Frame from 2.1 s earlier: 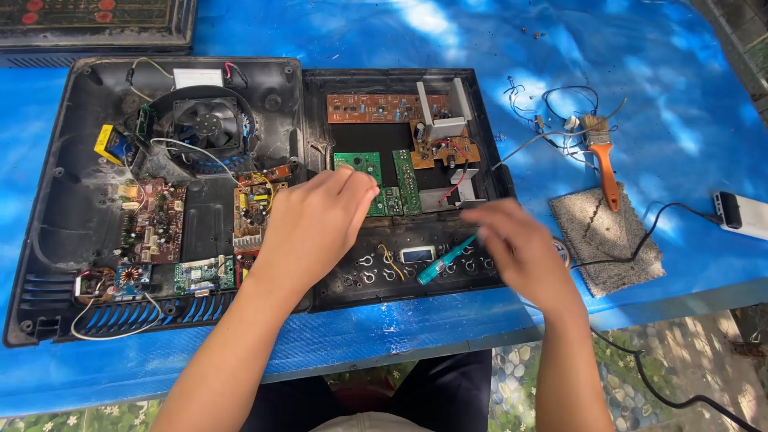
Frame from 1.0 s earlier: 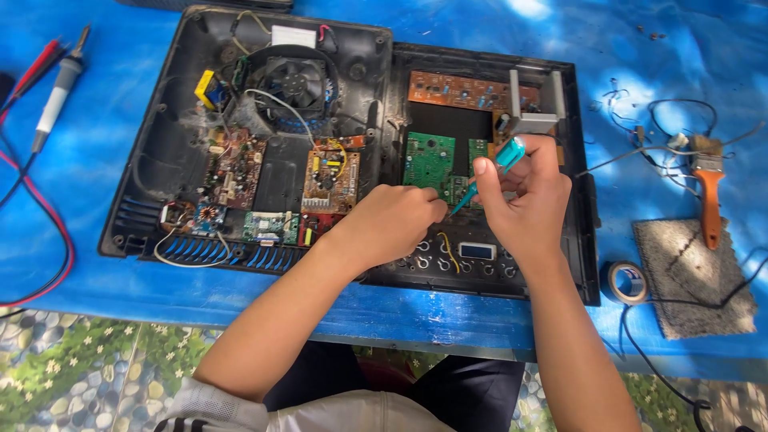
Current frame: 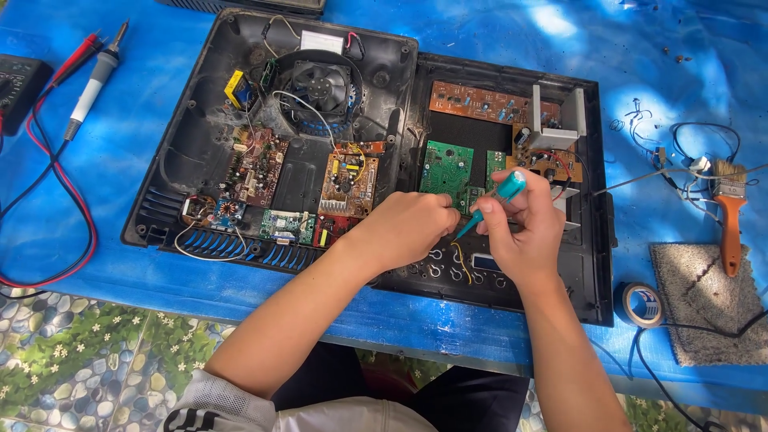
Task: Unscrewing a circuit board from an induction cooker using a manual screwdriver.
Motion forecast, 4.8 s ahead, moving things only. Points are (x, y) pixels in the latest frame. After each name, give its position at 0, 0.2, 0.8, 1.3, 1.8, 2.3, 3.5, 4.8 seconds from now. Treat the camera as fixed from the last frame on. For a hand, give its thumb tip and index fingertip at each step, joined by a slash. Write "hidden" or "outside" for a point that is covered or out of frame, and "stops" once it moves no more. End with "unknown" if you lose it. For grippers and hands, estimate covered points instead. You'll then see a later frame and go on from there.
right hand: (486, 196)/(499, 181) (477, 202)/(497, 185) (473, 208)/(477, 195) stops

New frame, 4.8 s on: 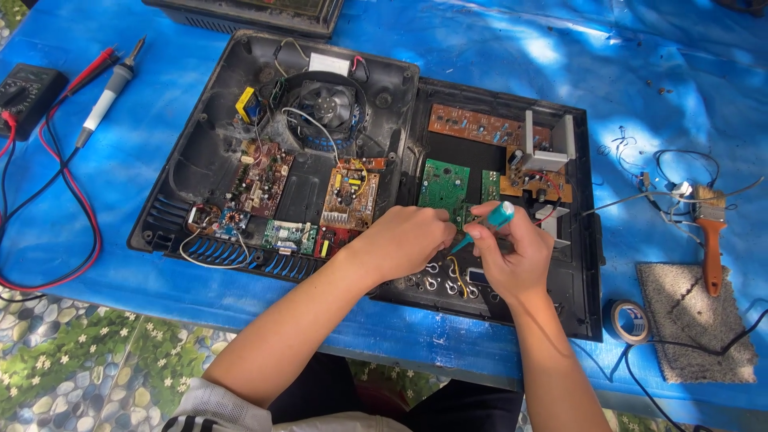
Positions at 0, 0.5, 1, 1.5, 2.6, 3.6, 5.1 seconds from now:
teal screwdriver: (482, 228) (512, 218) (513, 215) (530, 203) (536, 204) (544, 205) (500, 209)
left hand: (436, 241)/(437, 248) (455, 240)/(448, 240) (451, 234)/(445, 235) (461, 224)/(460, 224) (466, 217)/(460, 224) (465, 222)/(450, 237) (470, 236)/(466, 231)
right hand: (474, 223)/(478, 213) (515, 212)/(516, 203) (526, 206)/(522, 200) (524, 207)/(514, 194) (542, 204)/(523, 196) (557, 204)/(536, 195) (490, 216)/(488, 209)

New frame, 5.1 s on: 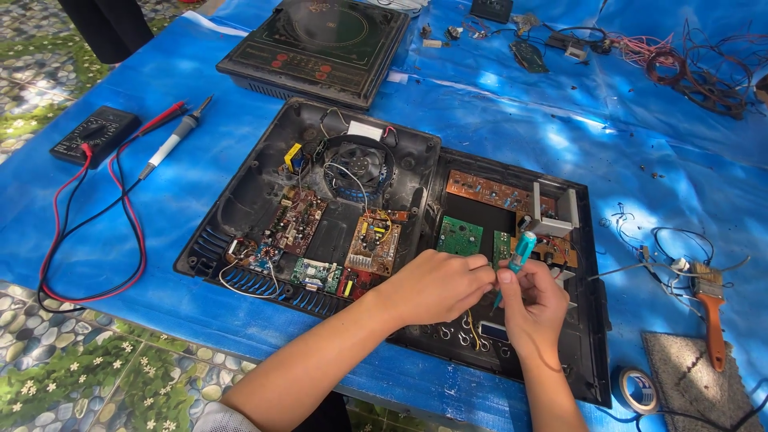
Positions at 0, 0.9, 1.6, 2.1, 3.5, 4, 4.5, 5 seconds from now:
right hand: (504, 273)/(503, 266) (504, 274)/(506, 266) (504, 272)/(508, 261) (505, 271)/(509, 259) (506, 273)/(508, 264) (509, 269)/(511, 264) stops

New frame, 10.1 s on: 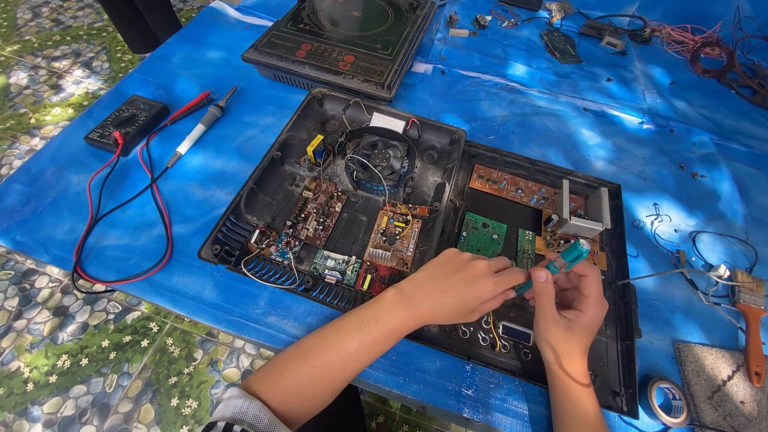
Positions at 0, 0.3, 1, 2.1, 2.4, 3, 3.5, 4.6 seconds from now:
left hand: (509, 296)/(512, 281) (510, 295)/(513, 280) (510, 296)/(523, 278) stops

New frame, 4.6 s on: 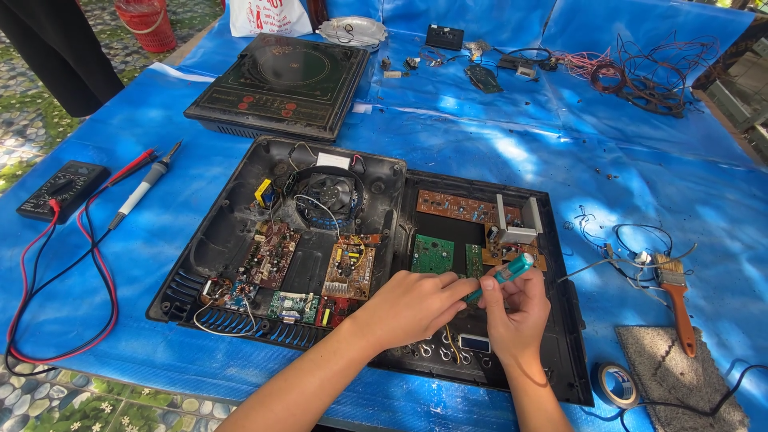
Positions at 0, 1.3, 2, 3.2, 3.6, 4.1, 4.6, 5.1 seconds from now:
teal screwdriver: (497, 278) (496, 278) (498, 280) (514, 273) (523, 272) (550, 273) (505, 281) (503, 279)
left hand: (459, 305)/(473, 285) (460, 303)/(467, 289) (458, 301)/(444, 300) (458, 289)/(446, 290) (456, 286)/(450, 292) (451, 282)/(440, 292) (443, 284)/(466, 269) (452, 282)/(465, 259)
right hand: (487, 279)/(498, 277) (486, 280)/(498, 279) (486, 279)/(494, 276) (517, 274)/(514, 261) (532, 272)/(528, 258) (561, 270)/(557, 260) (499, 277)/(496, 270) (496, 277)/(495, 269)

